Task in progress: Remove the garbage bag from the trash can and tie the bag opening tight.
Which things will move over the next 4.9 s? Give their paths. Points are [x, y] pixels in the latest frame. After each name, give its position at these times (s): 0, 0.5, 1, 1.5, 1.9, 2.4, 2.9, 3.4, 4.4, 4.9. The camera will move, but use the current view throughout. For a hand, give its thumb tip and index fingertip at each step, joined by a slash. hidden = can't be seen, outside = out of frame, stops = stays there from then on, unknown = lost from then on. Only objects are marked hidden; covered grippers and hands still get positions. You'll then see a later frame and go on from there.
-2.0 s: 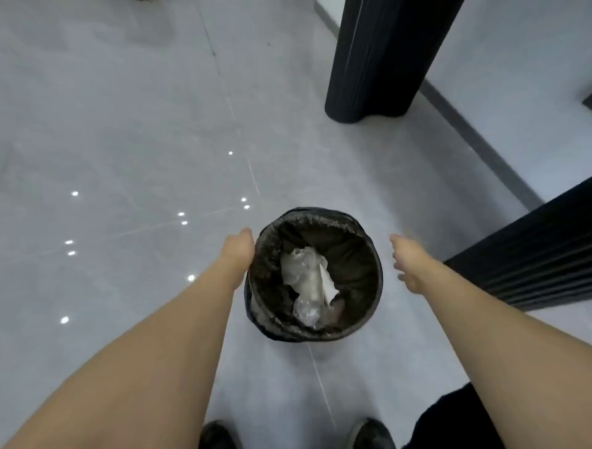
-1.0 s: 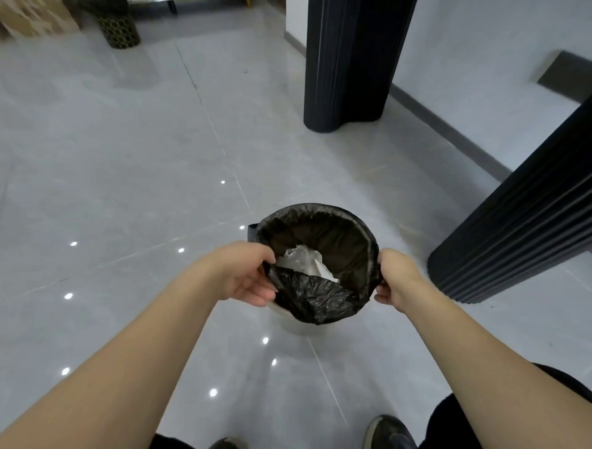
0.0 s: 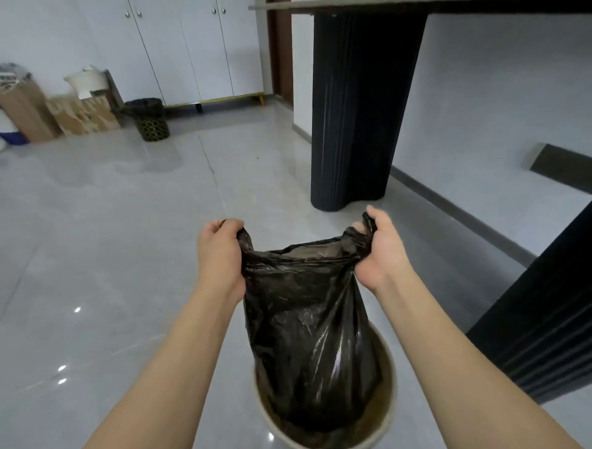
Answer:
black garbage bag: [312, 329] [241, 202] [231, 276] [234, 353] [233, 352] [230, 322] [226, 333] [188, 359] [194, 348] [235, 330]
left hand: [243, 224]/[237, 225] [124, 85]/[111, 74] [199, 284]/[195, 292] [263, 326]/[240, 280] [266, 306]/[263, 299] [215, 316]/[219, 321] [188, 336]/[192, 330] [170, 378]/[166, 375] [183, 393]/[183, 387] [203, 363]/[204, 365]
right hand: [362, 208]/[366, 227] [287, 46]/[288, 37] [280, 225]/[275, 229] [275, 252]/[270, 254] [263, 242]/[260, 241] [253, 292]/[233, 248] [239, 273]/[234, 270] [236, 351]/[259, 329] [217, 285]/[221, 297] [245, 267]/[241, 265]

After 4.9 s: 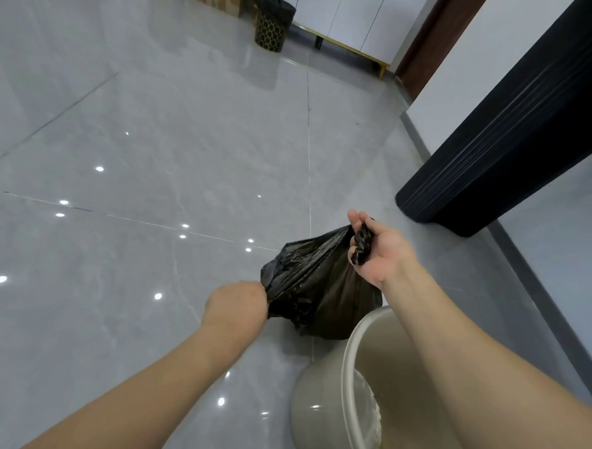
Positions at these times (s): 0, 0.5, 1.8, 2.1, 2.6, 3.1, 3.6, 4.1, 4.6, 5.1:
black garbage bag: [319, 285] [328, 275] [329, 281] [310, 286] [296, 297] [252, 292] [265, 331] [274, 316] [270, 332] [288, 311]
left hand: [254, 296]/[251, 297] [279, 314]/[272, 317] [276, 321]/[279, 314] [280, 314]/[275, 299] [257, 246]/[271, 252] [260, 224]/[269, 228] [261, 260]/[265, 259] [297, 281]/[288, 257] [266, 282]/[279, 255] [278, 263]/[278, 273]
right hand: [360, 221]/[358, 217] [389, 224]/[383, 219] [342, 231]/[353, 214] [315, 287]/[321, 259] [320, 267]/[304, 254] [255, 280]/[254, 275] [288, 285]/[296, 285] [307, 269]/[301, 270] [306, 289]/[302, 293] [312, 246]/[309, 268]

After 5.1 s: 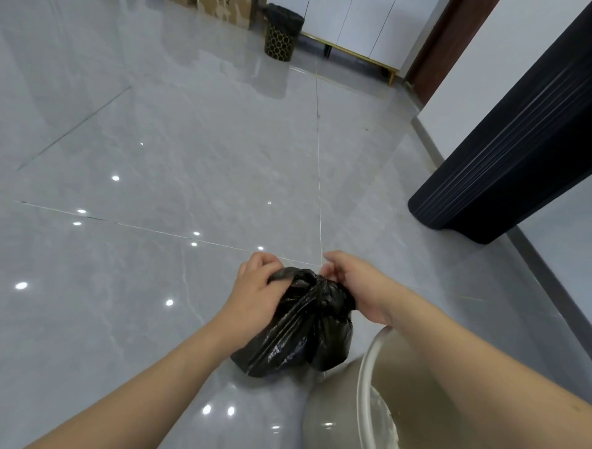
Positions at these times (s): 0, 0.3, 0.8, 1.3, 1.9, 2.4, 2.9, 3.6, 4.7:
black garbage bag: [298, 323] [291, 299] [288, 307] [293, 315] [247, 299] [260, 290] [293, 314] [297, 326] [308, 323]
left hand: [288, 273]/[288, 284] [243, 266]/[246, 267] [230, 265]/[247, 265] [275, 285]/[278, 302] [275, 247]/[272, 256] [309, 221]/[291, 225] [275, 235]/[285, 248] [296, 269]/[297, 266] [291, 291]/[297, 274]
right hand: [323, 255]/[320, 278] [326, 262]/[343, 270] [334, 277]/[352, 290] [295, 290]/[292, 292] [268, 291]/[273, 282] [277, 263]/[275, 257] [301, 274]/[304, 274] [308, 266]/[307, 279] [326, 289]/[318, 294]

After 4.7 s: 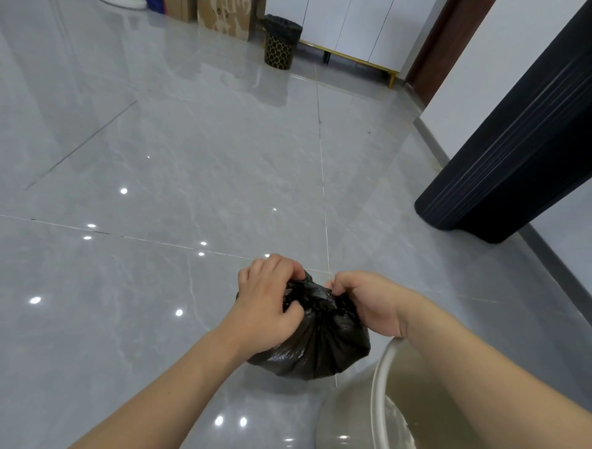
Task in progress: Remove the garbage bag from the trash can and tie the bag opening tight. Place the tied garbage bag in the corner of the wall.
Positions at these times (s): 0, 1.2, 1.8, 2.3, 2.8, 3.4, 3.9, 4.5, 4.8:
black garbage bag: [316, 333] [405, 232] [504, 438] [541, 334] hidden hidden hidden outside outside
left hand: [298, 300]/[304, 282] [373, 135]/[361, 164] [531, 310]/[497, 326] [546, 205]/[541, 222] unknown
right hand: [334, 298]/[325, 303] [489, 194]/[465, 180] outside/[591, 375] outside unknown

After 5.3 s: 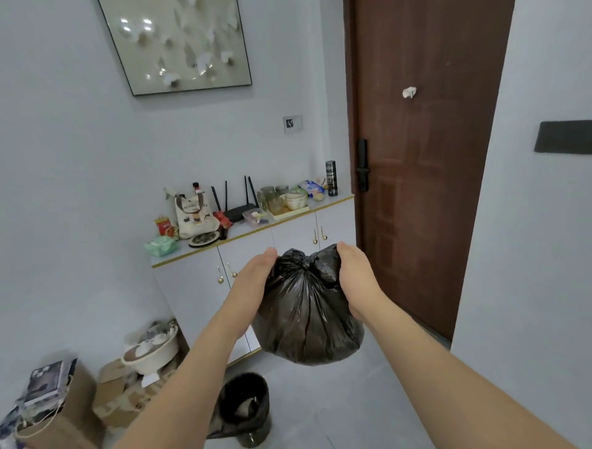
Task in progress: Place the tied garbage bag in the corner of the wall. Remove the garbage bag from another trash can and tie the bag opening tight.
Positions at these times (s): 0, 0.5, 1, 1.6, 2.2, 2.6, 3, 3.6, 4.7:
black garbage bag: [307, 307] [365, 270] [517, 331] outside outside outside outside outside hidden
left hand: [273, 248]/[287, 260] [347, 230]/[355, 234] [496, 275]/[506, 283] [523, 430]/[528, 437] outside [536, 447]/[539, 441] [546, 362]/[551, 352] [570, 203]/[563, 186] [220, 233]/[215, 223]
right hand: [338, 243]/[327, 255] [399, 228]/[390, 243] [583, 302]/[561, 309] outside outside outside [586, 390]/outside outside [267, 234]/[273, 219]

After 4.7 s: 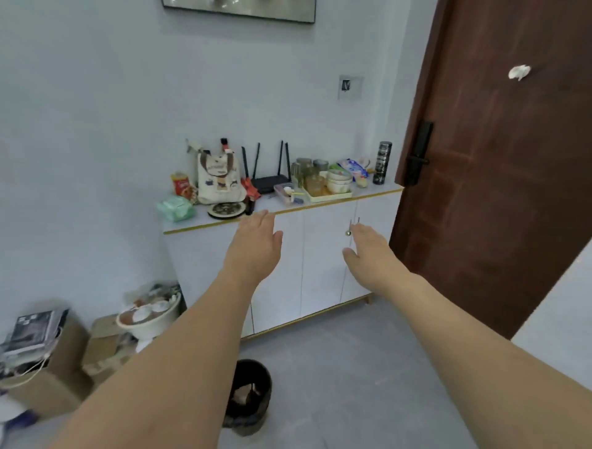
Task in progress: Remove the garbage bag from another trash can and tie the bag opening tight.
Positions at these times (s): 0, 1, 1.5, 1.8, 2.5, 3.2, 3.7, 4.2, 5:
black garbage bag: [248, 391] [248, 391] [239, 397] [241, 399] [246, 393] [248, 385] [263, 382] [273, 381] [276, 434]
left hand: [278, 230]/[270, 211] [198, 398]/[201, 401] [202, 418]/[206, 417] [211, 421]/[215, 420] [226, 388]/[227, 390] [230, 398]/[227, 400] [251, 397]/[243, 397] [261, 388]/[274, 388] [250, 448]/outside
right hand: [346, 246]/[354, 222] [259, 380]/[262, 374] [267, 421]/[270, 421] [263, 416]/[263, 422] [264, 408]/[263, 413] [270, 369]/[264, 369] [281, 352]/[281, 344] [291, 350]/[288, 345] [281, 393]/[287, 396]

